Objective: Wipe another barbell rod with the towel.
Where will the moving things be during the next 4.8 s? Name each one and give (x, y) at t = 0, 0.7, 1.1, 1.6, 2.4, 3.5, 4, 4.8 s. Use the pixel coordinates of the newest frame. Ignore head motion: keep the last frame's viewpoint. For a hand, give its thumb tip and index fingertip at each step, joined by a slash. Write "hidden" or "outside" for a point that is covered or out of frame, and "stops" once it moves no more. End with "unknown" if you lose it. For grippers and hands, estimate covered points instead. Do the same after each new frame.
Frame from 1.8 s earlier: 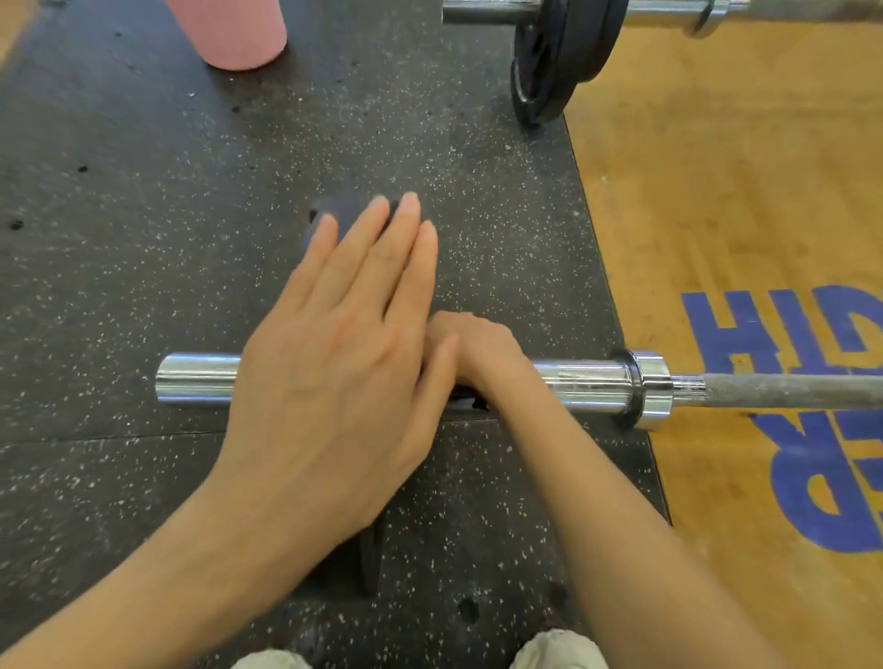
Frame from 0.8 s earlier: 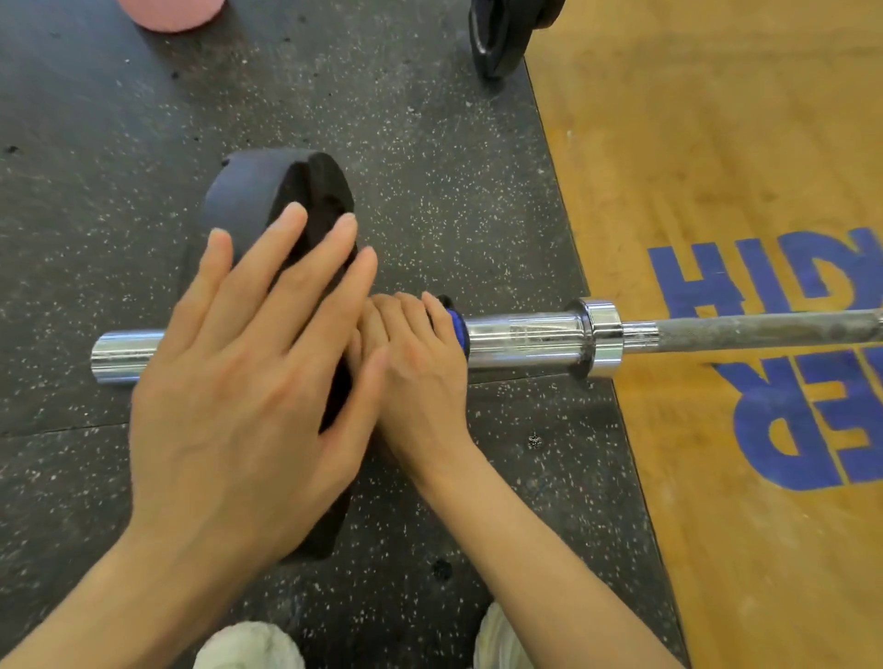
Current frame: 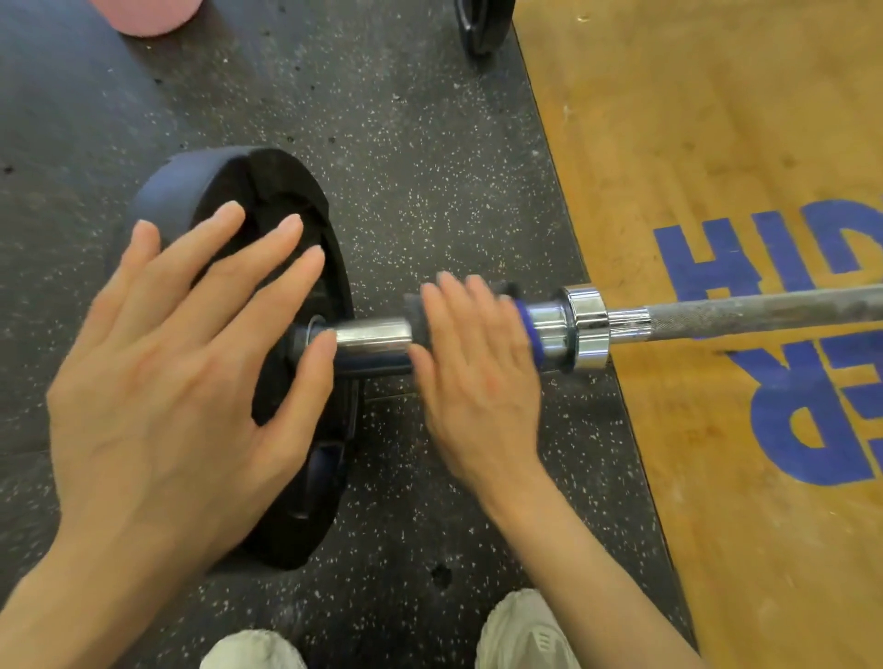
dark gray and blue towel: (476, 328) (506, 319) (512, 327) (510, 347) (485, 358) (502, 443) (548, 496) (500, 539)
steel barbell with black weight plate: (586, 327) (584, 322) (583, 349) (591, 364) (622, 348) (614, 420) (632, 505) (639, 518)
left hand: (320, 328)/(303, 249) (324, 330)/(317, 251) (328, 357)/(311, 268) (341, 324)/(327, 225) (401, 340)/(381, 236) (421, 460)/(411, 390) (434, 553)/(409, 455) (425, 571)/(410, 470)
right hand: (430, 334)/(449, 284) (457, 322)/(486, 278) (448, 307)/(482, 307) (438, 363)/(477, 316) (474, 298)/(500, 325) (512, 401)/(509, 402) (439, 468)/(474, 499) (488, 475)/(489, 470)

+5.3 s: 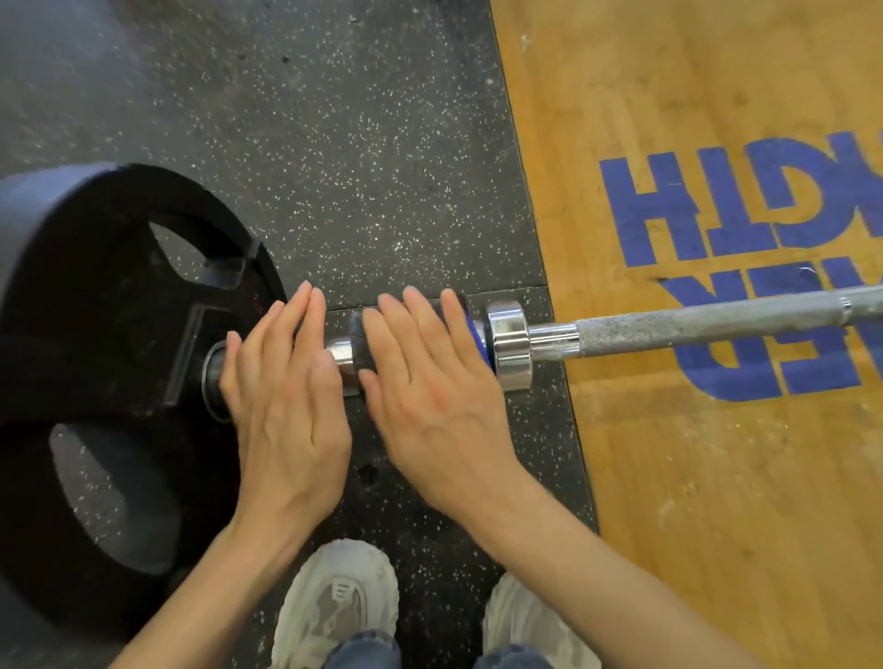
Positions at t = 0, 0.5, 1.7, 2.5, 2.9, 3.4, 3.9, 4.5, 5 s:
dark gray and blue towel: (417, 341) (425, 296) (418, 208) (403, 250) (398, 248) (482, 202) (488, 207) (485, 240) (477, 240)
steel barbell with black weight plate: (508, 345) (502, 289) (493, 209) (499, 232) (496, 235) (499, 226) (499, 232) (496, 241) (493, 260)
left hand: (316, 352)/(314, 288) (303, 277)/(298, 222) (308, 188)/(322, 155) (311, 227)/(324, 185) (313, 230)/(324, 187) (344, 197)/(336, 159) (369, 190)/(374, 179) (367, 200)/(373, 185) (367, 231)/(380, 224)
right hand: (374, 351)/(388, 309) (407, 318)/(418, 250) (368, 156)/(387, 192) (365, 177)/(388, 221) (373, 169)/(393, 214) (503, 137)/(480, 144) (452, 212)/(457, 185) (454, 164)/(460, 206) (448, 258)/(454, 232)

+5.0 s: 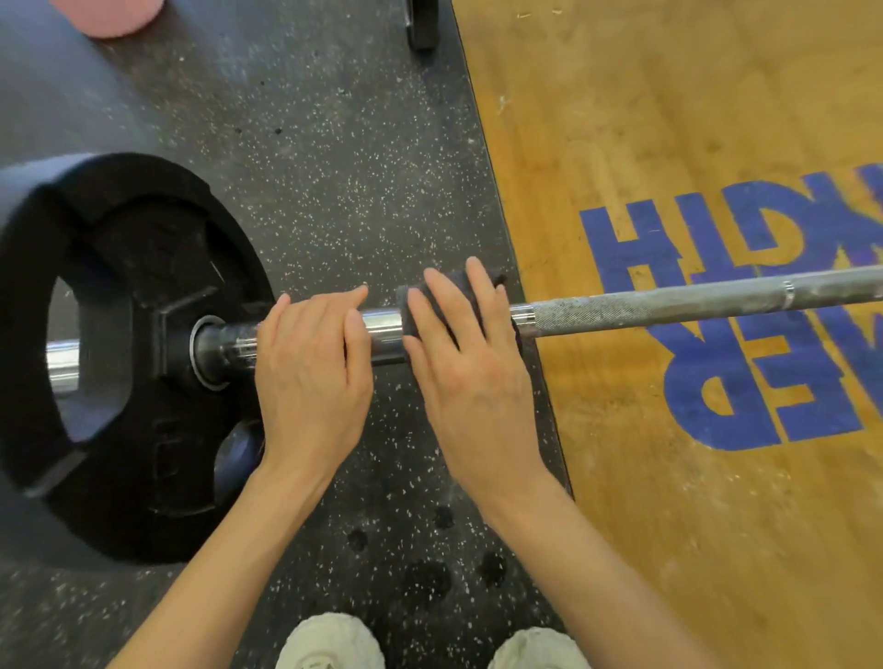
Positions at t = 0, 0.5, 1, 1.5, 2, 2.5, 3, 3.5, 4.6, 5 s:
dark gray and blue towel: (450, 310) (459, 383) (470, 436) (444, 474) (452, 501) (439, 462) (433, 403) (438, 357) (471, 298) (506, 308)
steel barbell with black weight plate: (469, 326) (477, 392) (491, 453) (492, 495) (498, 503) (490, 464) (482, 407) (468, 343) (470, 300) (463, 307)
left hand: (342, 307)/(359, 295) (362, 365)/(364, 326) (376, 438)/(374, 391) (383, 493)/(382, 428) (384, 501)/(381, 432) (381, 450)/(392, 394) (372, 377)/(390, 362) (366, 298)/(352, 338) (368, 245)/(382, 280) (369, 252)/(381, 291)
right hand: (421, 331)/(429, 301) (437, 410)/(443, 359) (416, 410)/(435, 413) (427, 462)/(450, 464) (445, 494)/(452, 478) (452, 444)/(442, 417) (450, 369)/(432, 358) (438, 369)/(440, 323) (493, 246)/(478, 255) (510, 270)/(505, 272)

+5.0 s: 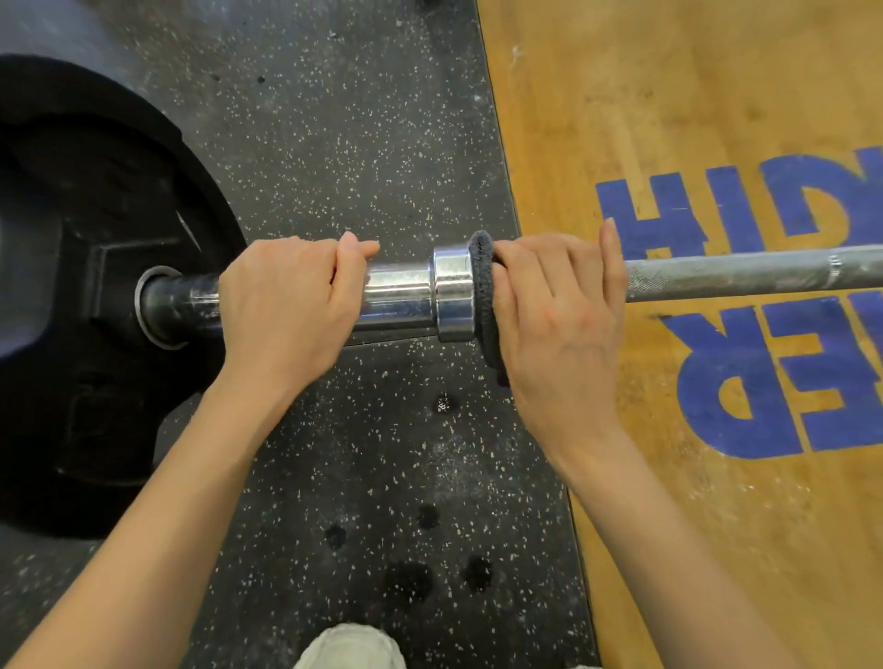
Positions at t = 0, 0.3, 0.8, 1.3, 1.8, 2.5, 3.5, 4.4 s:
dark gray and blue towel: (504, 297) (534, 274) (539, 298) (537, 296) (566, 280) (531, 294) (557, 364) (602, 515)
steel barbell with black weight plate: (455, 292) (452, 289) (452, 287) (454, 286) (455, 287) (454, 290) (466, 379) (486, 539)
left hand: (342, 224)/(362, 270) (343, 221)/(362, 264) (339, 222)/(356, 268) (440, 212)/(464, 220) (434, 214)/(459, 224) (436, 221)/(459, 229) (445, 315)/(462, 309) (469, 518)/(482, 446)
right hand: (510, 252)/(505, 253) (502, 248)/(495, 258) (569, 232)/(555, 260) (551, 212)/(549, 256) (509, 244)/(508, 258) (537, 233)/(534, 262) (498, 313)/(504, 352) (557, 446)/(541, 493)

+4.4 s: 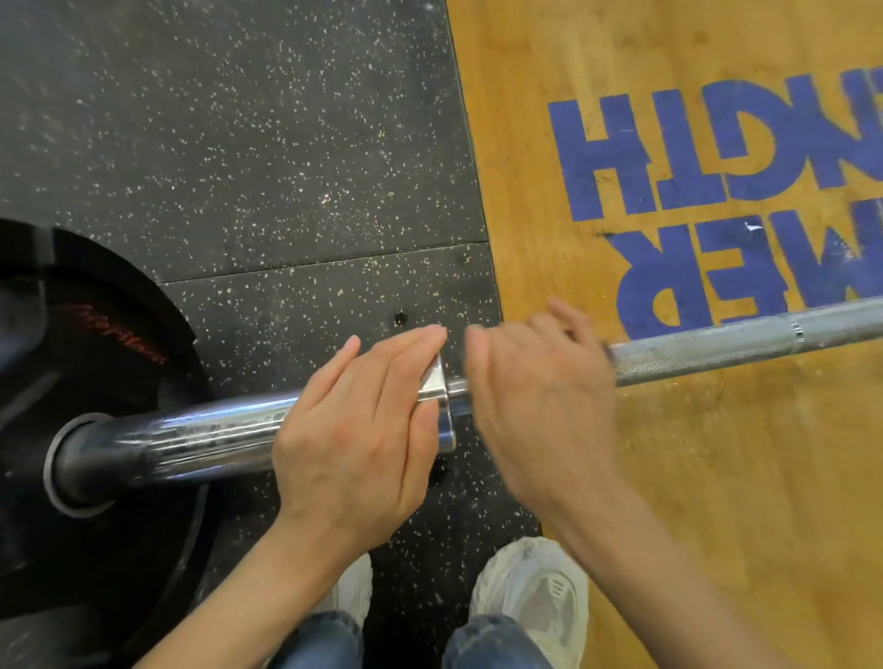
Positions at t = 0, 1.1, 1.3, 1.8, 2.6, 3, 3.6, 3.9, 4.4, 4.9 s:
dark gray and blue towel: (538, 375) (522, 351) (519, 372) (498, 329) (502, 243) (491, 214) (481, 168) (498, 163) (482, 176) (520, 166)
steel barbell with black weight plate: (435, 404) (432, 388) (432, 384) (426, 336) (410, 259) (400, 225) (410, 168) stops
left hand: (418, 381)/(431, 326) (413, 360)/(424, 308) (413, 353)/(427, 305) (397, 280)/(419, 273) (386, 188)/(392, 226) (387, 141)/(394, 181) (401, 79)/(402, 130) (396, 88)/(401, 136) (393, 99)/(404, 142) (386, 91)/(406, 119)
right hand: (498, 315)/(486, 366) (484, 409)/(467, 351) (480, 322)/(473, 342) (469, 262)/(474, 304) (457, 178)/(459, 236) (454, 193)/(449, 179) (440, 72)/(455, 136) (460, 122)/(456, 156) (449, 114)/(461, 145) (439, 121)/(454, 156)

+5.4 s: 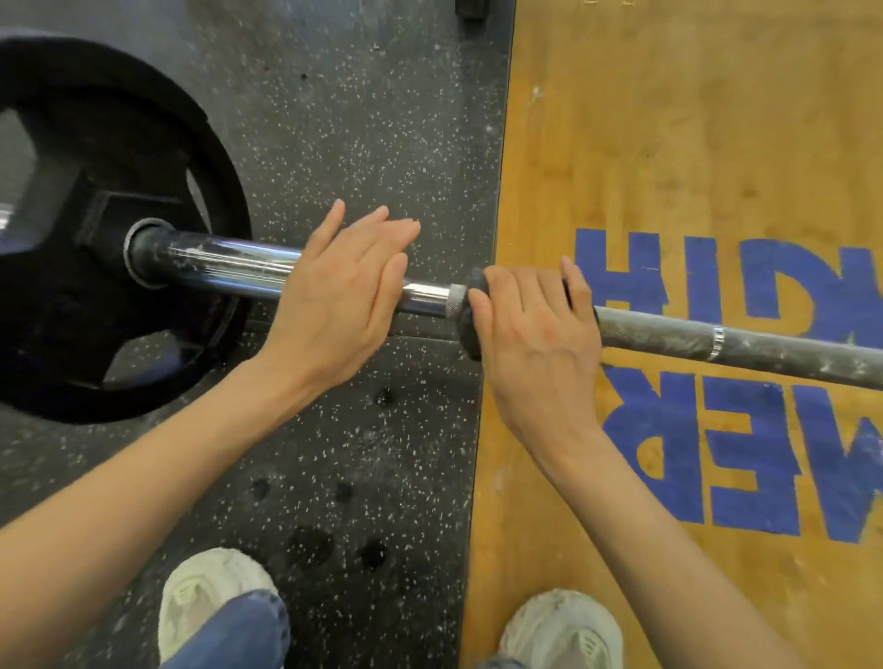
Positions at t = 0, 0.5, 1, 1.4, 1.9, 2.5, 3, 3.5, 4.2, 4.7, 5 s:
dark gray and blue towel: (517, 314) (619, 318) (544, 312) (528, 313) (582, 332) (531, 364) (586, 443) (514, 473) (528, 408) (558, 346) (535, 303)
steel barbell with black weight plate: (379, 292) (392, 292) (391, 293) (387, 294) (384, 305) (368, 346) (364, 413) (357, 457) (376, 398) (393, 322) (399, 276)
left hand: (389, 249)/(402, 225) (387, 235)/(413, 244) (387, 235)/(417, 231) (387, 240)/(415, 230) (379, 273)/(400, 239) (371, 342)/(387, 289) (394, 376)/(412, 333) (378, 421)/(405, 367) (386, 350)/(423, 303) (408, 250)/(438, 216) (425, 198)/(449, 174)
right hand: (486, 281)/(497, 287) (536, 288)/(542, 289) (453, 290)/(468, 267) (455, 288)/(466, 267) (521, 303)/(519, 299) (467, 337)/(469, 337) (503, 398)/(502, 397) (421, 433)/(435, 430) (475, 417)/(459, 363) (526, 354)/(526, 297) (518, 315)/(503, 256)

